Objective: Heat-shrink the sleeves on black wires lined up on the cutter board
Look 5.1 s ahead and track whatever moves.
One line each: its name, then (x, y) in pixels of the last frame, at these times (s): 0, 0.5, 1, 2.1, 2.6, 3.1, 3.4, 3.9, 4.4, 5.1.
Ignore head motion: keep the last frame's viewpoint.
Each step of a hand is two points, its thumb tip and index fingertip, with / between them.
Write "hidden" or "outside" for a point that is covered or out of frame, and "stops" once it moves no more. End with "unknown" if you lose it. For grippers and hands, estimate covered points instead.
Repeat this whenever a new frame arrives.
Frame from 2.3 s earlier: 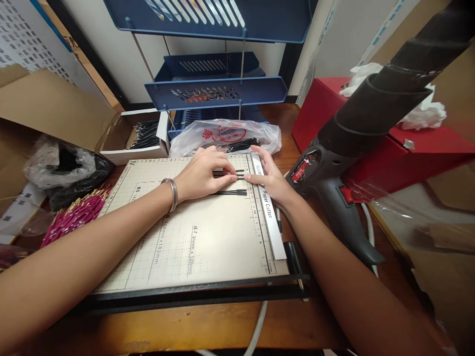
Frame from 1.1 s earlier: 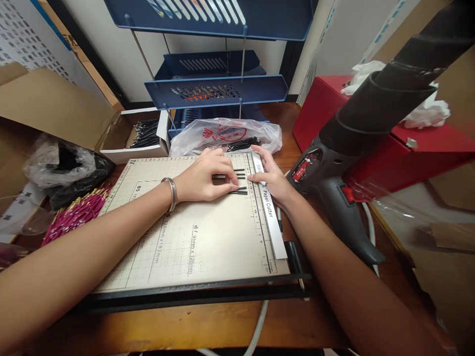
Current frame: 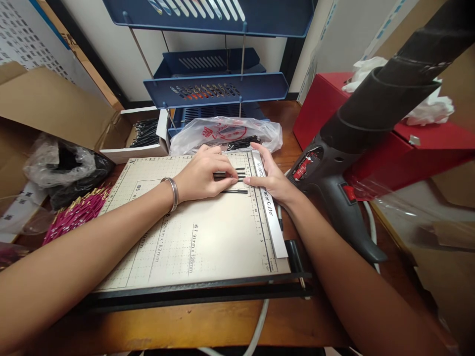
left hand: (236, 178)/(234, 184) (236, 179)/(235, 185) (237, 179)/(234, 185) (237, 179)/(235, 185) (234, 174)/(231, 176) (235, 175)/(232, 178) (235, 173)/(231, 176) (236, 186)/(233, 191) (239, 191)/(236, 189) (237, 184)/(233, 187)
right hand: (242, 181)/(248, 143) (246, 180)/(247, 143) (245, 182)/(246, 142) (245, 183)/(247, 143) (245, 177)/(247, 144) (245, 177)/(248, 144) (247, 176)/(248, 145) (246, 187)/(251, 149) stops

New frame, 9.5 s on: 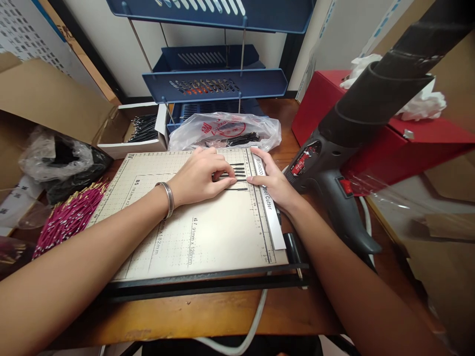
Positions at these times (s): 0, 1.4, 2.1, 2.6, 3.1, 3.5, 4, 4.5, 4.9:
left hand: (234, 179)/(230, 183) (232, 171)/(230, 176) (234, 174)/(230, 177) (234, 174)/(230, 177) (233, 168)/(231, 172) stops
right hand: (246, 180)/(249, 150) (246, 174)/(249, 151) (245, 175)/(249, 150) (244, 175)/(249, 150) (246, 170)/(251, 150) stops

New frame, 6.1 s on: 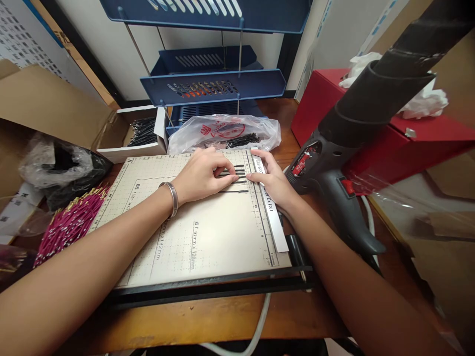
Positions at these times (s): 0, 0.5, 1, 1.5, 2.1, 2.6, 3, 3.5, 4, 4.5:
left hand: (237, 176)/(232, 180) (237, 190)/(234, 191) (236, 185)/(232, 190) (237, 185)/(232, 189) (238, 185)/(233, 189) (238, 185)/(233, 189) (238, 185)/(234, 188) (238, 185)/(233, 189) (236, 178)/(233, 182) (236, 179)/(235, 185)
right hand: (246, 175)/(250, 153) (250, 182)/(255, 157) (248, 187)/(254, 157) (248, 187)/(254, 157) (247, 186)/(252, 157) (247, 186)/(252, 158) (248, 186)/(253, 158) (247, 186)/(252, 157) (247, 178)/(252, 157) (246, 179)/(254, 158)

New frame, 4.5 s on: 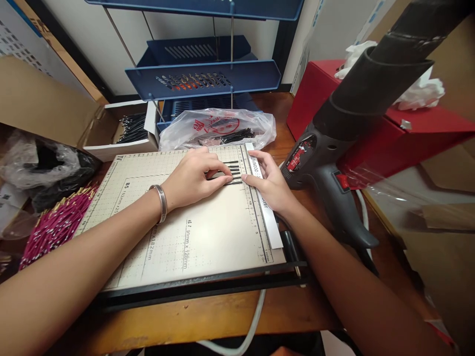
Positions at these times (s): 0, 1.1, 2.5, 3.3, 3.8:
left hand: (230, 176)/(229, 181) (231, 176)/(229, 181) (230, 167)/(227, 172) (231, 167)/(228, 172) (224, 160)/(223, 166)
right hand: (240, 176)/(249, 153) (240, 176)/(248, 153) (240, 168)/(248, 146) (239, 169)/(249, 146) (316, 165)/(312, 149)

